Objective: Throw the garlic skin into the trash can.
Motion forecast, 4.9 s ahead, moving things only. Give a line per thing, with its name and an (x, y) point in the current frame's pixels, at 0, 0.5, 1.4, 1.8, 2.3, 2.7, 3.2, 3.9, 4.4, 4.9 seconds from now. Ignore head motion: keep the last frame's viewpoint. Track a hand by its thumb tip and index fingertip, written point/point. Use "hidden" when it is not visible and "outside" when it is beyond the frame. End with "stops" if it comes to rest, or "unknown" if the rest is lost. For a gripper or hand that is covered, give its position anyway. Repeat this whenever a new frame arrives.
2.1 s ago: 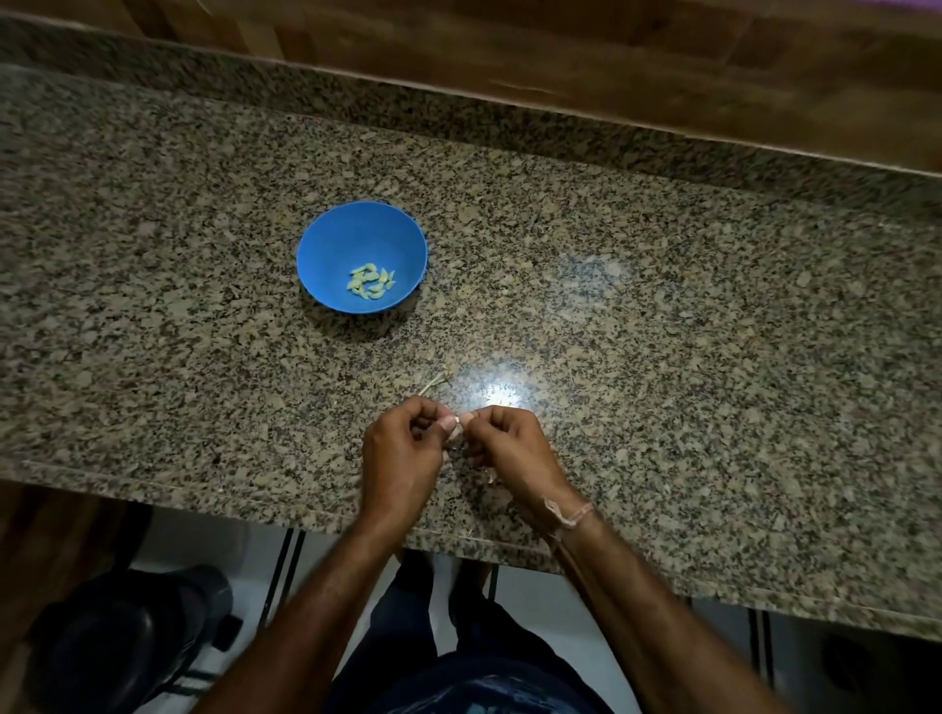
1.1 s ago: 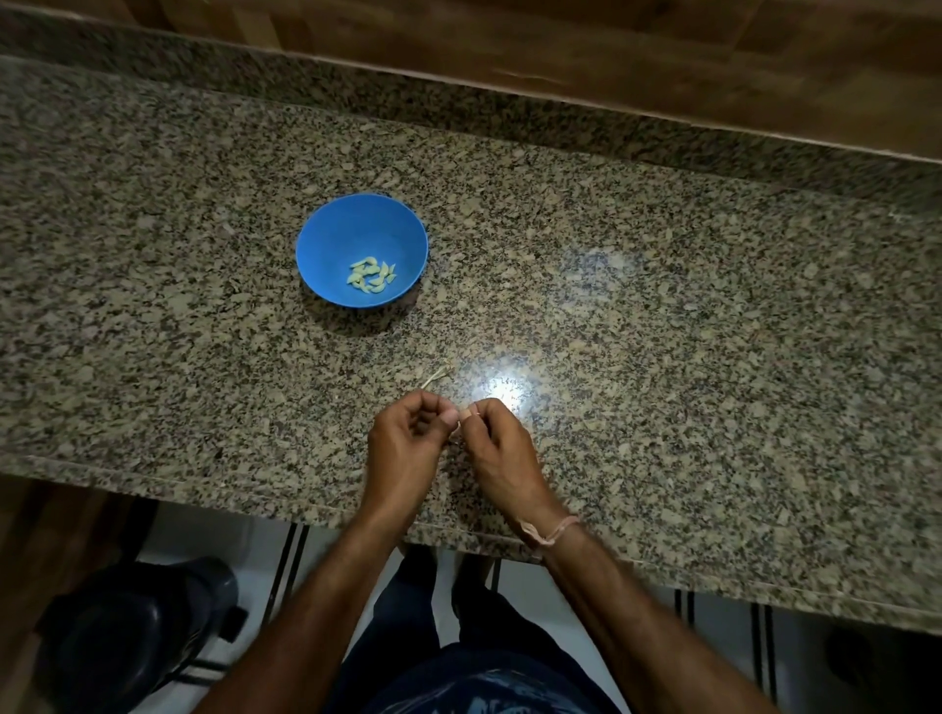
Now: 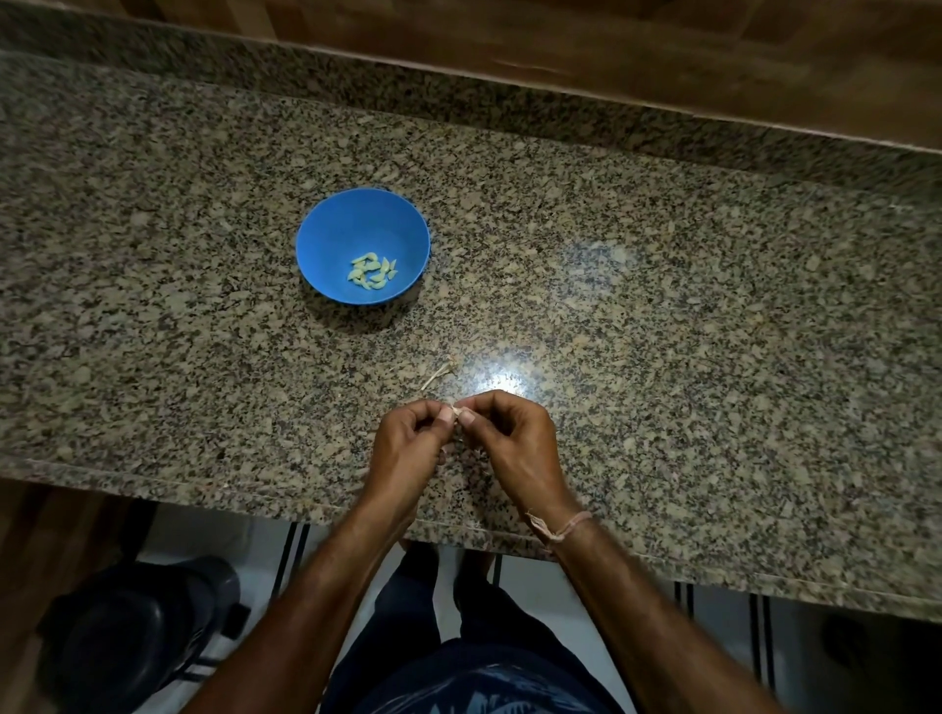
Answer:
garlic clove: (456, 412) (465, 409) (473, 418) (470, 419) (469, 415) (467, 415) (489, 415) (483, 410) (407, 403) hidden
papery garlic skin: hidden hidden hidden hidden hidden hidden (497, 404) (493, 413) (499, 437) hidden
left hand: (447, 410)/(464, 416) (456, 405)/(458, 399) (465, 422)/(470, 424) (464, 411)/(465, 420) (466, 420)/(474, 425) (462, 415)/(470, 423) (453, 404)/(461, 397) (478, 407)/(476, 393) (392, 406)/(401, 395) (455, 417)/(452, 403)
right hand: (462, 413)/(461, 408) (474, 404)/(471, 416) (477, 418)/(476, 412) (475, 420)/(473, 413) (478, 417)/(472, 404) (479, 419)/(475, 406) (496, 422)/(488, 411) (497, 420)/(492, 411) (503, 452)/(498, 422) (503, 473)/(498, 438)

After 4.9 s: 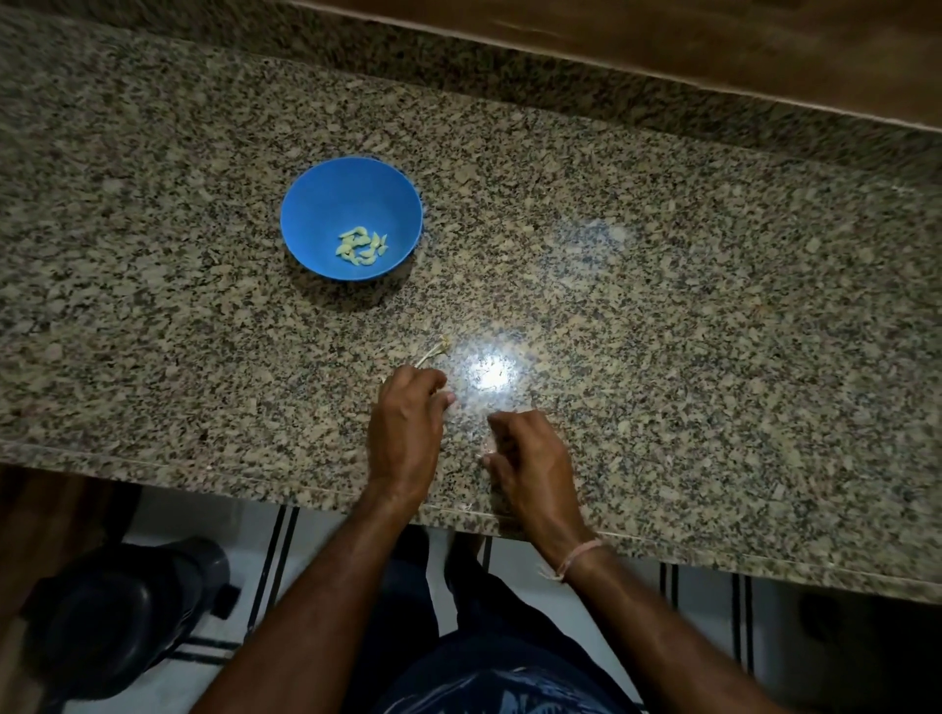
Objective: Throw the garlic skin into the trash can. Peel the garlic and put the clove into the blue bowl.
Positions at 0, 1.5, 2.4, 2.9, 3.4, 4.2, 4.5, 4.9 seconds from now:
papery garlic skin: hidden (317, 456) outside (107, 641) hidden hidden hidden hidden
left hand: (446, 399)/(444, 385) (275, 468)/(275, 467) outside (99, 666)/(85, 669) (83, 665)/(59, 667) (117, 561)/(113, 532) (331, 413)/(317, 390) (381, 393)/(385, 389)
right hand: (496, 456)/(491, 420) (322, 455)/(319, 466) outside (111, 633)/(106, 640) (59, 648)/(71, 654) (162, 564)/(166, 534) (369, 415)/(374, 386) (453, 381)/(449, 313)

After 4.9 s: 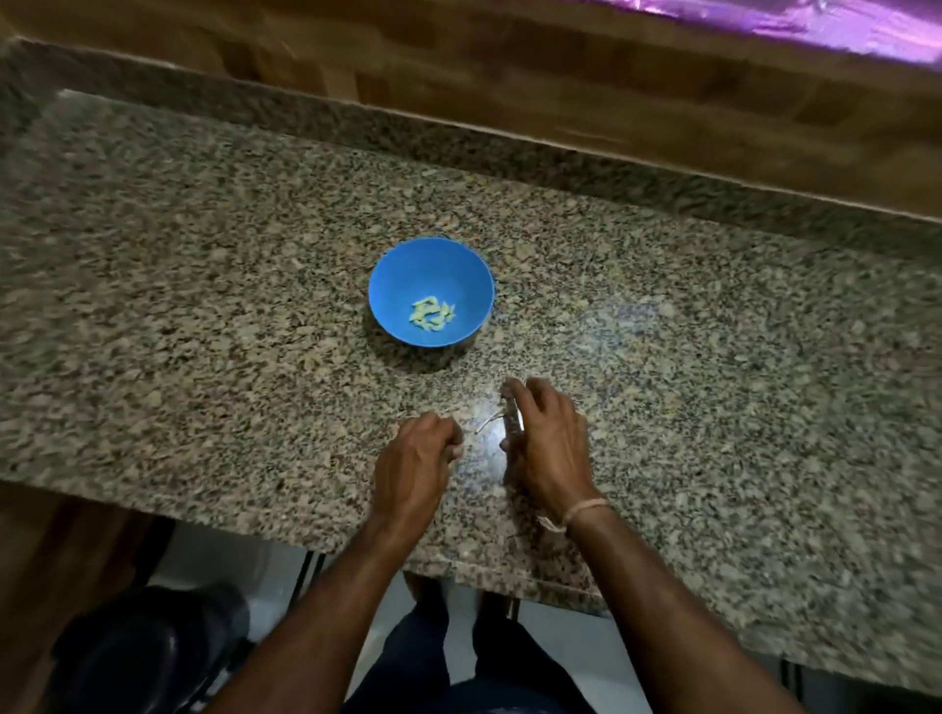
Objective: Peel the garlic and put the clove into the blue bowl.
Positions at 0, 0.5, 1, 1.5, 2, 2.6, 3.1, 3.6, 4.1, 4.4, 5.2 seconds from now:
thin dry garlic stem: (489, 421) (493, 417) (499, 411) (523, 414) (533, 416) (532, 433) (529, 434) (497, 437) hidden hidden hidden
small garlic clove: hidden hidden hidden hidden (533, 412) (529, 426) (530, 433) (548, 462) (544, 468) (543, 470) (532, 475)
left hand: (448, 452)/(454, 449) (419, 315)/(420, 290) (488, 382)/(484, 368) (521, 408)/(518, 404) (522, 411)/(527, 398) (516, 425)/(524, 414) (518, 428)/(522, 421) (498, 408)/(483, 405) (514, 437)/(515, 429) (535, 462)/(538, 452) (525, 470)/(526, 467)
right hand: (513, 443)/(514, 379) (508, 427)/(506, 385) (509, 408)/(506, 396) (533, 409)/(530, 392) (539, 423)/(542, 413) (541, 433)/(542, 427) (536, 440)/(537, 435) (549, 459)/(555, 459) (550, 464)/(557, 460) (548, 474)/(554, 469) (537, 480)/(535, 478)

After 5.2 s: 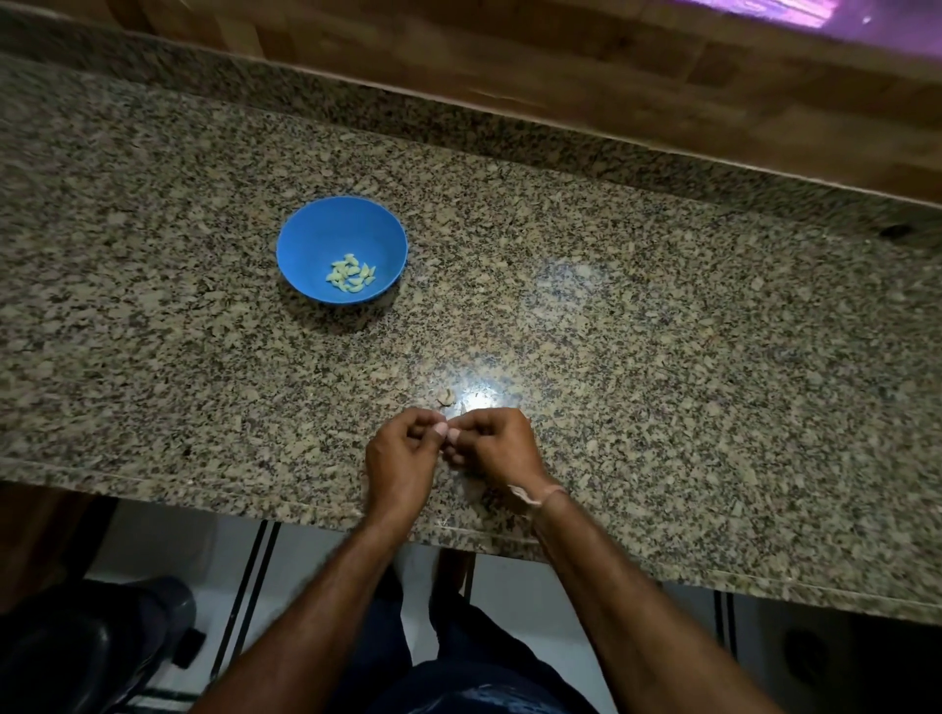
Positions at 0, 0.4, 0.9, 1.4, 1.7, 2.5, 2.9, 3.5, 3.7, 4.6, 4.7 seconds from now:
left hand: (439, 424)/(440, 421) (441, 413)/(447, 422) (429, 408)/(433, 425) (436, 401)/(442, 413) (438, 411)/(446, 431) (431, 415)/(434, 425) (429, 423)/(433, 436) (427, 419)/(430, 429) (423, 422)/(427, 434) (428, 413)/(429, 427) (427, 413)/(429, 425)

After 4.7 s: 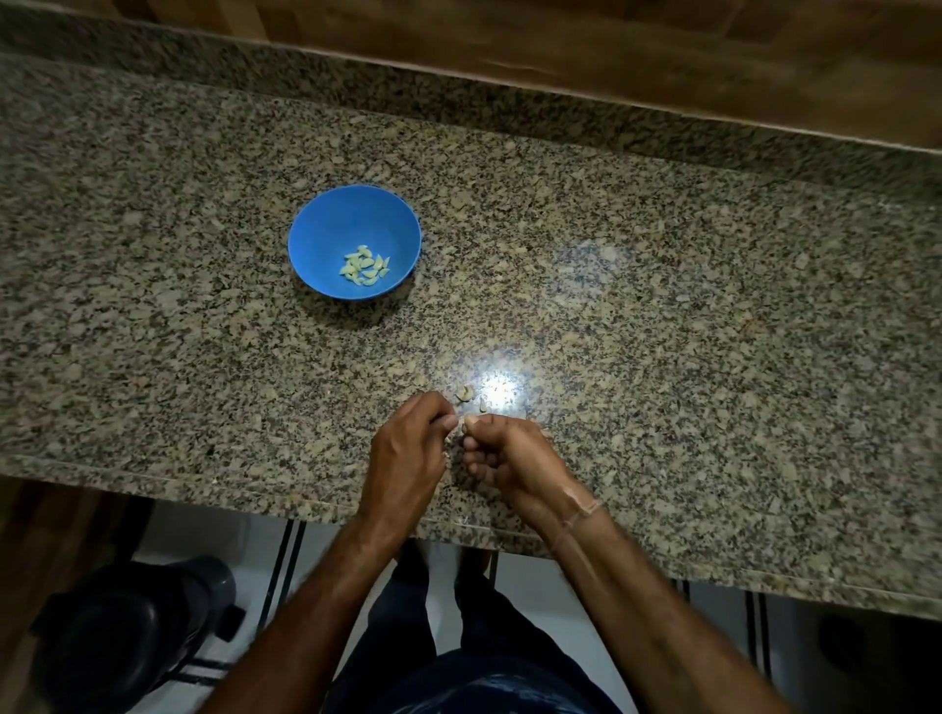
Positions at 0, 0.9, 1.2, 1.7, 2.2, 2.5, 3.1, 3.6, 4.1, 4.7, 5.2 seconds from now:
small garlic clove: (458, 428) (460, 420) (469, 410) (473, 411) (470, 406) (468, 408) (465, 407) (467, 414) (409, 391) (455, 397) (391, 376)
left hand: (445, 412)/(446, 425) (448, 407)/(455, 421) (457, 407)/(465, 422) (457, 404)/(466, 382) (460, 403)/(462, 404) (463, 407)/(461, 409) (455, 403)/(464, 423) (460, 409)/(457, 412) (400, 393)/(400, 390) (451, 397)/(448, 395) (387, 388)/(372, 373)
right hand: (466, 425)/(464, 433) (470, 416)/(468, 417) (475, 404)/(472, 422) (481, 403)/(477, 422) (478, 408)/(476, 405) (486, 408)/(477, 400) (472, 406)/(470, 412) (475, 410)/(472, 406) (494, 439)/(492, 408) (461, 399)/(461, 393) (537, 461)/(554, 426)

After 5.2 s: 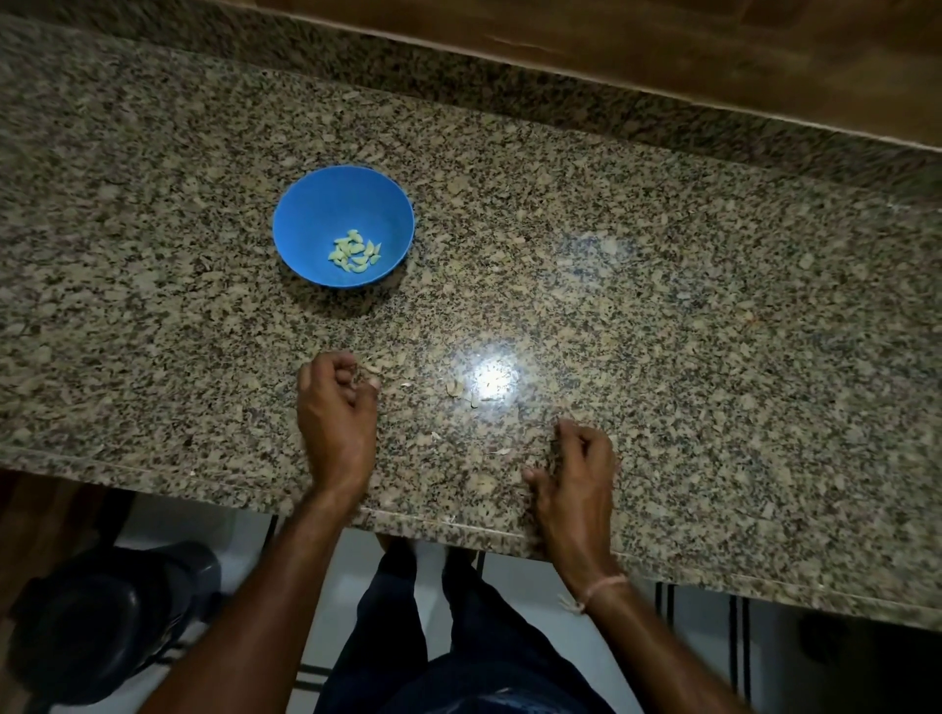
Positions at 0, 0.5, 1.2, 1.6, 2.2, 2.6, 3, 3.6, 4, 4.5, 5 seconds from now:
thin dry garlic stem: hidden (404, 386) (387, 433) (373, 447) (379, 449) (374, 449) (367, 449) (350, 463) (348, 464) (334, 467) (332, 470)
left hand: (374, 381)/(359, 364) (388, 394)/(395, 382) (379, 390)/(393, 392) (363, 394)/(382, 403) (374, 400)/(388, 409) (371, 400)/(383, 410) (364, 399)/(376, 409) (340, 409)/(358, 421) (340, 412)/(353, 424) (326, 416)/(340, 428) (317, 421)/(334, 435)
right hand: (528, 459)/(547, 424) (441, 402)/(436, 384) (510, 463)/(551, 401) (441, 427)/(469, 366) (463, 465)/(458, 419) (425, 447)/(422, 435) (434, 434)/(436, 429) (410, 472)/(409, 465) (398, 461)/(401, 451) (390, 477)/(392, 469) (405, 444)/(395, 453)

